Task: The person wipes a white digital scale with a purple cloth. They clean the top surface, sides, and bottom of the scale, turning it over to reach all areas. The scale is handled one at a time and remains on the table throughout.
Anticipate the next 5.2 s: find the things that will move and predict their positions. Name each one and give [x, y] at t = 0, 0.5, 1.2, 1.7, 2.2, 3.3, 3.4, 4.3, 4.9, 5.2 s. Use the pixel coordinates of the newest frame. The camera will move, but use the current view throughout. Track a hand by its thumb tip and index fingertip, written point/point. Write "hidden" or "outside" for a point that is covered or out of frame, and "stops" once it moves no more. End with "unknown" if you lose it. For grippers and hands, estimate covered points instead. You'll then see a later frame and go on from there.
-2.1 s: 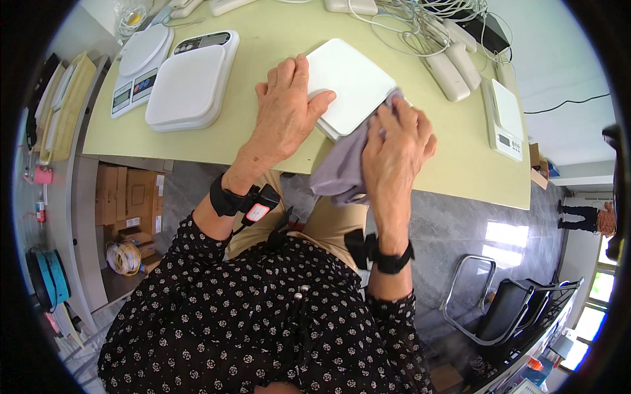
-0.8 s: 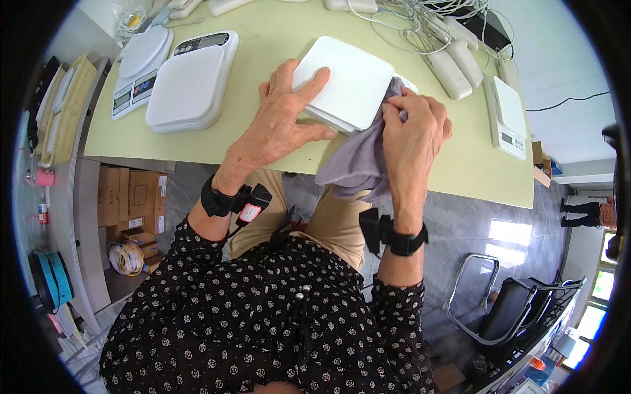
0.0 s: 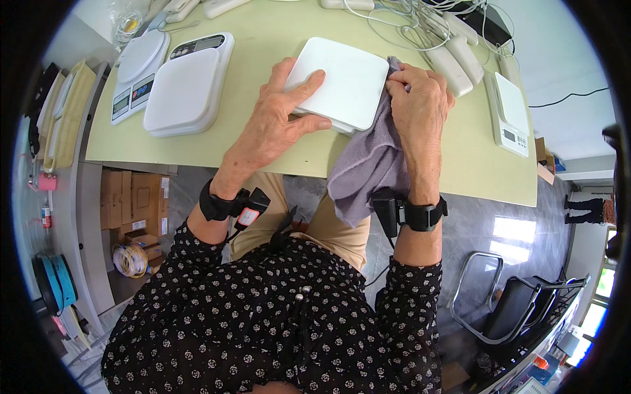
purple cloth: [370, 163] [364, 165] [370, 159] [366, 160] [370, 161] [367, 161] [368, 161] [378, 155] [380, 144] [384, 153]
left hand: [324, 125]/[321, 76] [324, 126]/[322, 76] [327, 126]/[322, 76] [328, 128]/[324, 75] [327, 126]/[324, 77] [327, 140]/[334, 93] [328, 139]/[335, 92] [329, 137]/[336, 94] [326, 133]/[335, 92] [313, 133]/[326, 92]
right hand: [394, 84]/[391, 83] [386, 116]/[384, 111] [405, 112]/[406, 108] [390, 113]/[387, 103] [395, 100]/[390, 93] [394, 130]/[397, 127] [393, 130]/[396, 127] [411, 98]/[410, 95] [396, 64]/[398, 59] [400, 103]/[395, 92]

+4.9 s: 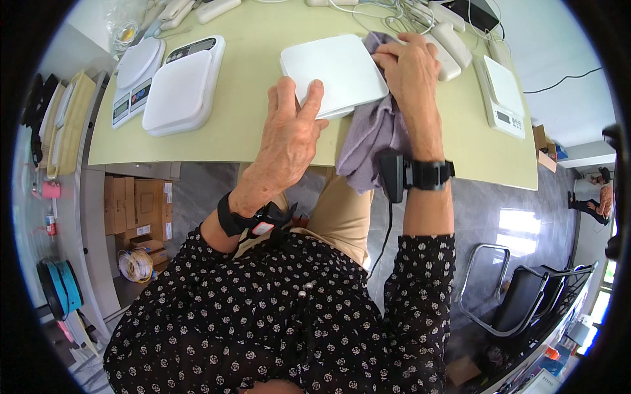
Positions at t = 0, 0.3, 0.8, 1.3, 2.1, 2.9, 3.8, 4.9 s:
white rectangular digital scale: [345, 75] [341, 77] [340, 76] [343, 77] [343, 77] [328, 64] [333, 94] [330, 91]
purple cloth: [373, 133] [376, 140] [367, 136] [346, 135] [318, 135] [366, 157] [313, 185] [327, 193]
left hand: [317, 124]/[322, 84] [304, 125]/[314, 84] [311, 125]/[312, 82] [311, 123]/[315, 80] [298, 115]/[305, 76] [306, 67]/[282, 61] [298, 56]/[294, 67] [291, 58]/[278, 60]
right hand: [382, 53]/[384, 49] [387, 90]/[383, 80] [389, 87]/[387, 74] [366, 116]/[387, 102] [311, 172]/[305, 148] [386, 105]/[388, 104] [319, 178]/[381, 132] [343, 173]/[374, 125]

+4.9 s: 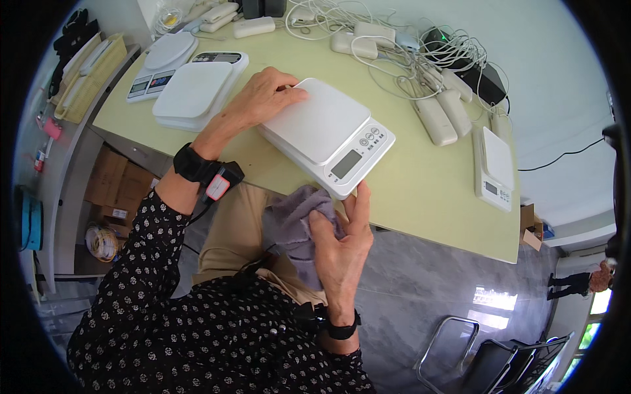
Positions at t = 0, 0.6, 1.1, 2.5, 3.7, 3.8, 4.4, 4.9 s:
white rectangular digital scale: [327, 133] [321, 136] [324, 134] [320, 123] stops
purple cloth: [299, 229] [395, 243] [347, 187] [354, 189] [358, 199] [366, 205] [355, 184] [345, 169]
left hand: [302, 94]/[290, 94] [296, 102]/[284, 91] [289, 179]/[310, 127] [289, 167]/[308, 117] stops
right hand: [318, 213]/[360, 174] [435, 240]/[456, 205] [354, 172]/[356, 158] [368, 125]/[360, 117] [377, 171]/[373, 160] [387, 147]/[383, 140] [367, 122]/[365, 104] [333, 189]/[344, 159]

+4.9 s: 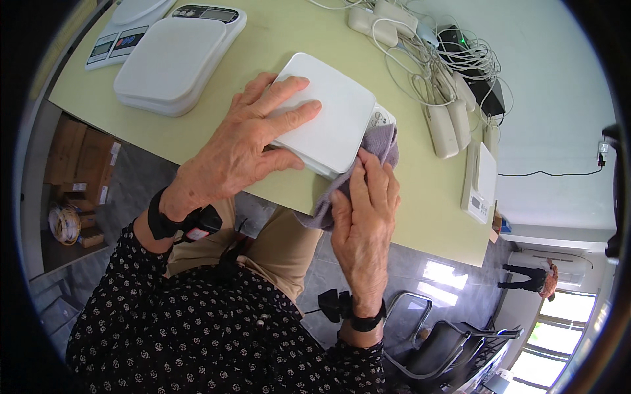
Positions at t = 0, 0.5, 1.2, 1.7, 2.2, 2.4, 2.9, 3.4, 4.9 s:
purple cloth: [353, 175] [317, 184] [329, 183] [329, 198] [333, 211] [359, 201] [337, 179] [314, 159] [321, 154]
left hand: [288, 165]/[317, 109] [285, 157]/[315, 108] [283, 152]/[315, 105] [272, 145]/[314, 103] [294, 156]/[316, 104] [295, 154]/[316, 106] [298, 150]/[318, 107] [288, 143]/[300, 82] [265, 135]/[285, 77]
right hand: [336, 195]/[354, 164] [301, 202]/[305, 179] [322, 193]/[326, 170] [343, 190]/[347, 171] [367, 195]/[373, 170] [389, 160]/[398, 138] [350, 108]/[355, 90] [304, 115]/[325, 90] [297, 115]/[317, 90]

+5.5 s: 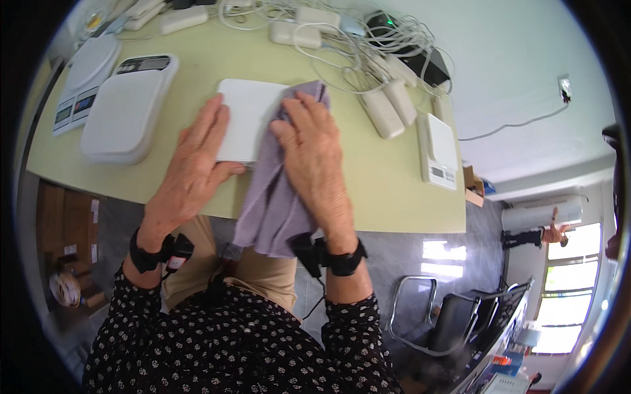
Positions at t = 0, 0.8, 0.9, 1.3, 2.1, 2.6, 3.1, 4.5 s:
white rectangular digital scale: [268, 126] [268, 124] [269, 124] [264, 121] [261, 117] [271, 116] [272, 116] [288, 129]
purple cloth: [277, 179] [281, 172] [280, 175] [267, 191] [288, 209] [305, 196] [309, 194] [314, 204]
left hand: [234, 168]/[223, 111] [240, 167]/[222, 105] [238, 167]/[221, 105] [238, 163]/[216, 103] [233, 163]/[219, 101] [247, 150]/[227, 103] [241, 119]/[220, 100] [274, 198]/[272, 146]
right hand: [276, 128]/[289, 105] [270, 187]/[275, 150] [268, 195]/[271, 157] [252, 227]/[247, 204] [311, 163]/[320, 137] [331, 146]/[347, 124] [335, 147]/[353, 122] [357, 143]/[356, 130]

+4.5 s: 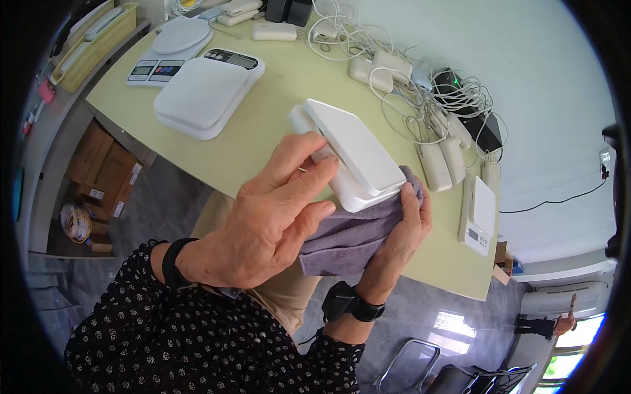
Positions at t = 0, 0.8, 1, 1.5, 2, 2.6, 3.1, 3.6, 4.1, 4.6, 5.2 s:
white rectangular digital scale: [351, 156] [325, 176] [331, 181] [329, 142] [323, 153] [328, 166] [338, 171] [340, 184] [329, 178] [325, 172] [324, 174]
purple cloth: [353, 234] [364, 237] [360, 241] [316, 238] [322, 244] [324, 253] [342, 254] [338, 264] [317, 268] [288, 269] [298, 269]
left hand: [327, 207]/[339, 160] [305, 141]/[315, 150] [298, 144]/[309, 154] [288, 126]/[306, 124] [286, 148]/[304, 132] [301, 158]/[318, 139] [305, 178]/[327, 140] [307, 182]/[329, 126] [286, 179]/[310, 122] [279, 177]/[301, 120] [279, 178]/[302, 121]
right hand: [407, 187]/[409, 176] [394, 187]/[403, 163] [398, 182]/[409, 157] [353, 223]/[366, 184] [362, 209]/[372, 177] [382, 202]/[381, 174] [405, 177]/[402, 153] [402, 189]/[405, 165] [389, 193]/[396, 169] [372, 210]/[384, 185] [369, 208]/[382, 184]

